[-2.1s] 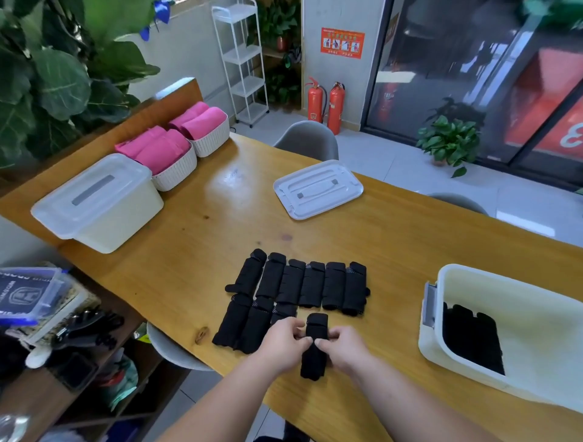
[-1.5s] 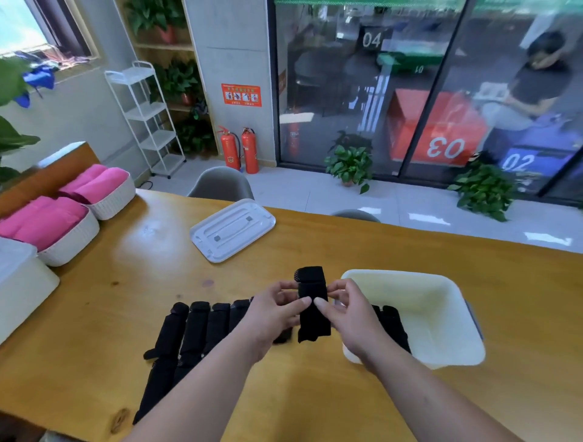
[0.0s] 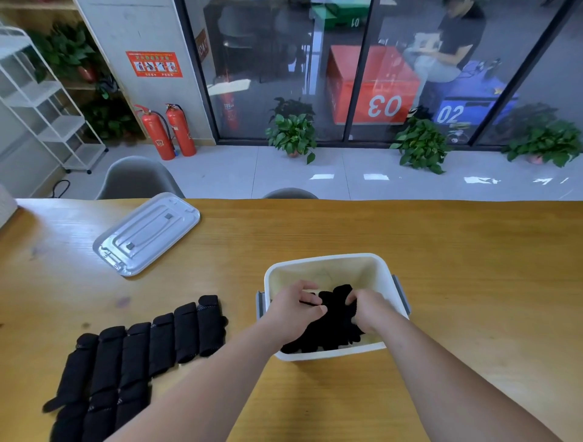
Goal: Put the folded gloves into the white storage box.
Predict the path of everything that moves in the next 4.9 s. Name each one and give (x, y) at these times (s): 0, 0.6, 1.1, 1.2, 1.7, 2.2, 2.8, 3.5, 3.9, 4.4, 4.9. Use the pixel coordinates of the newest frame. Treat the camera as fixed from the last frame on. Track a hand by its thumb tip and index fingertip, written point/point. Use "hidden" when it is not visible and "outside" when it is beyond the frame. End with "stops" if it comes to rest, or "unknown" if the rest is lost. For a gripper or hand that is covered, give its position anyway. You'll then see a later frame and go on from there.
folded black glove: (211, 325) (211, 325) (211, 325) (211, 325) (211, 325) (214, 324) (217, 337) (259, 292) (323, 295) (286, 319) (286, 320)
left hand: (323, 307)/(318, 288) (315, 297)/(311, 277) (202, 326)/(195, 309) (182, 345)/(175, 329) (169, 359)/(163, 338) (205, 327)/(200, 314) (212, 337)/(206, 325) (251, 297)/(250, 281) (270, 294)/(268, 281) stops
right hand: (361, 316)/(348, 302) (326, 314)/(330, 285) (229, 308)/(234, 278) (211, 313)/(211, 283) (198, 339)/(206, 310) (222, 334)/(225, 316) (221, 346)/(225, 330) (266, 288)/(271, 274) (327, 286)/(327, 280) (292, 318)/(285, 310) (285, 325)/(282, 306)

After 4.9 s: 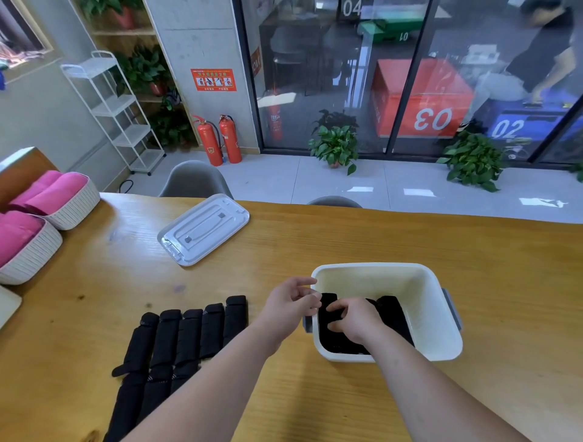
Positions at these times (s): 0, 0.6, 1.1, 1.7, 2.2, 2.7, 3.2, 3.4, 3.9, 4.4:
folded black glove: (236, 319) (236, 319) (236, 320) (242, 316) (274, 279) (362, 291) (359, 317) (352, 321) stops
left hand: (318, 295)/(315, 282) (261, 306)/(261, 296) (234, 320)/(224, 305) (240, 317)/(233, 299) (273, 280)/(265, 261) (351, 290)/(335, 259) (342, 299)/(333, 269) (339, 299)/(330, 270) (338, 299)/(327, 271) (325, 301)/(319, 275)
right hand: (328, 327)/(326, 308) (287, 283)/(289, 268) (246, 323)/(251, 299) (250, 314)/(251, 297) (280, 274)/(284, 262) (370, 288)/(372, 278) (366, 316)/(367, 305) (359, 323)/(358, 310) (355, 330)/(354, 315) (347, 322)/(351, 307)

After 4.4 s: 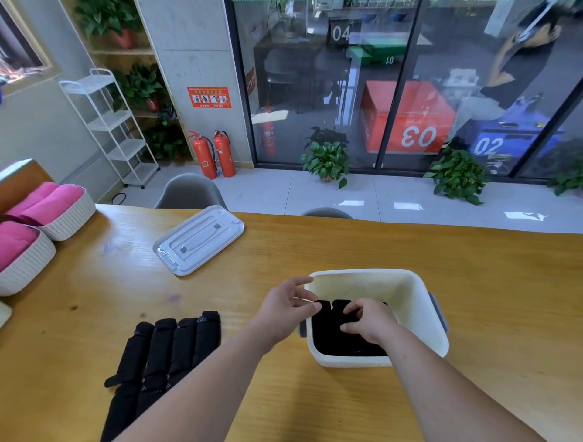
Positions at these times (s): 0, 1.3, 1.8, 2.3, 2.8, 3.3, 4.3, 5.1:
folded black glove: (208, 336) (210, 335) (222, 332) (253, 285) (346, 284) (387, 320) (368, 327) (363, 328)
left hand: (319, 304)/(313, 281) (204, 342)/(196, 327) (217, 334)/(209, 325) (245, 292)/(240, 279) (339, 289)/(333, 274) (346, 312)/(349, 295) (345, 314)/(349, 294) (335, 307)/(338, 289)
right hand: (340, 327)/(344, 312) (217, 354)/(215, 331) (230, 342)/(227, 328) (258, 275)/(265, 266) (350, 283)/(346, 258) (388, 314)/(381, 291) (374, 330)/(367, 301) (354, 312)/(353, 289)

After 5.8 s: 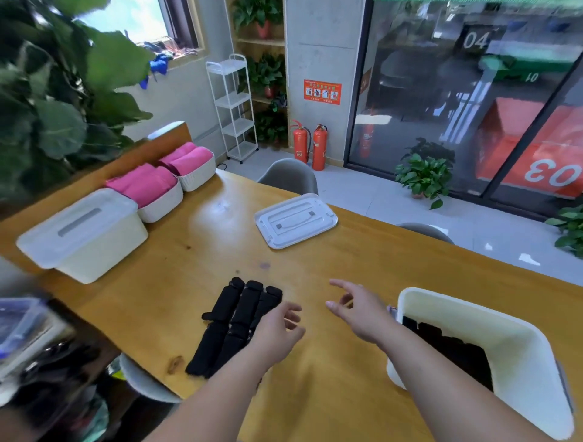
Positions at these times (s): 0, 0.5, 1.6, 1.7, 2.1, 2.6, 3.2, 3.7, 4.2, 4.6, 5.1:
folded black glove: (267, 307) (267, 307) (294, 301) (302, 296) (364, 284) (458, 322) (501, 368) (478, 374) (473, 374) (481, 375) (486, 378)
left hand: (305, 325)/(303, 309) (260, 323)/(255, 301) (291, 299)/(284, 290) (300, 295)/(293, 283) (361, 285)/(354, 268) (453, 323)/(446, 301) (461, 357)/(465, 337) (452, 372)/(456, 353) (452, 372)/(454, 355) (456, 374)/(456, 350) (445, 337)/(451, 320)
right hand: (327, 300)/(328, 280) (273, 321)/(279, 301) (301, 307)/(302, 291) (309, 303)/(310, 288) (372, 285)/(379, 279) (467, 324)/(473, 315) (528, 374)/(513, 358) (501, 381)/(488, 363) (490, 385)/(481, 377) (480, 351)/(472, 352) (473, 336)/(468, 334)

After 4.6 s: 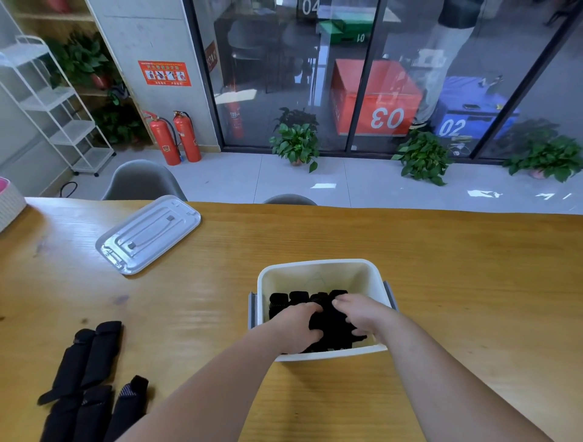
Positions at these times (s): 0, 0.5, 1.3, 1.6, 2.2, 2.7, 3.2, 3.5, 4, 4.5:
folded black glove: (128, 408) (128, 408) (128, 408) (125, 418) (146, 414) (176, 349) (251, 299) (285, 299) (304, 317) (280, 323)
left hand: (319, 330)/(320, 305) (300, 304)/(303, 285) (143, 381)/(140, 358) (110, 414)/(103, 399) (147, 411)/(132, 401) (181, 343)/(173, 336) (252, 293)/(246, 284) (279, 291)/(273, 282) (260, 306)/(254, 288) (259, 307)/(253, 292)
right hand: (336, 299)/(334, 300) (324, 290)/(326, 287) (166, 342)/(173, 319) (151, 398)/(157, 370) (160, 415)/(159, 381) (181, 335)/(169, 316) (257, 297)/(252, 263) (292, 302)/(287, 269) (303, 312)/(299, 282) (277, 322)/(278, 290)

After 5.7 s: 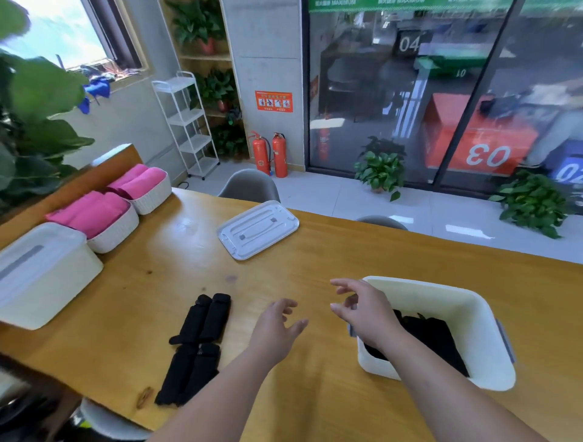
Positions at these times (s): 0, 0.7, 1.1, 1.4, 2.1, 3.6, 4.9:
folded black glove: (202, 372) (207, 364) (221, 377) (227, 382) (277, 324) (416, 336) (396, 336)
left hand: (307, 316)/(297, 304) (210, 361)/(201, 342) (217, 375)/(209, 354) (227, 375)/(217, 361) (279, 313)/(272, 306) (360, 322)/(369, 303) (361, 323)/(369, 306)
right hand: (331, 305)/(330, 283) (263, 354)/(259, 327) (248, 369)/(245, 343) (252, 374)/(250, 350) (281, 322)/(280, 290) (417, 335)/(411, 307) (394, 339)/(396, 312)

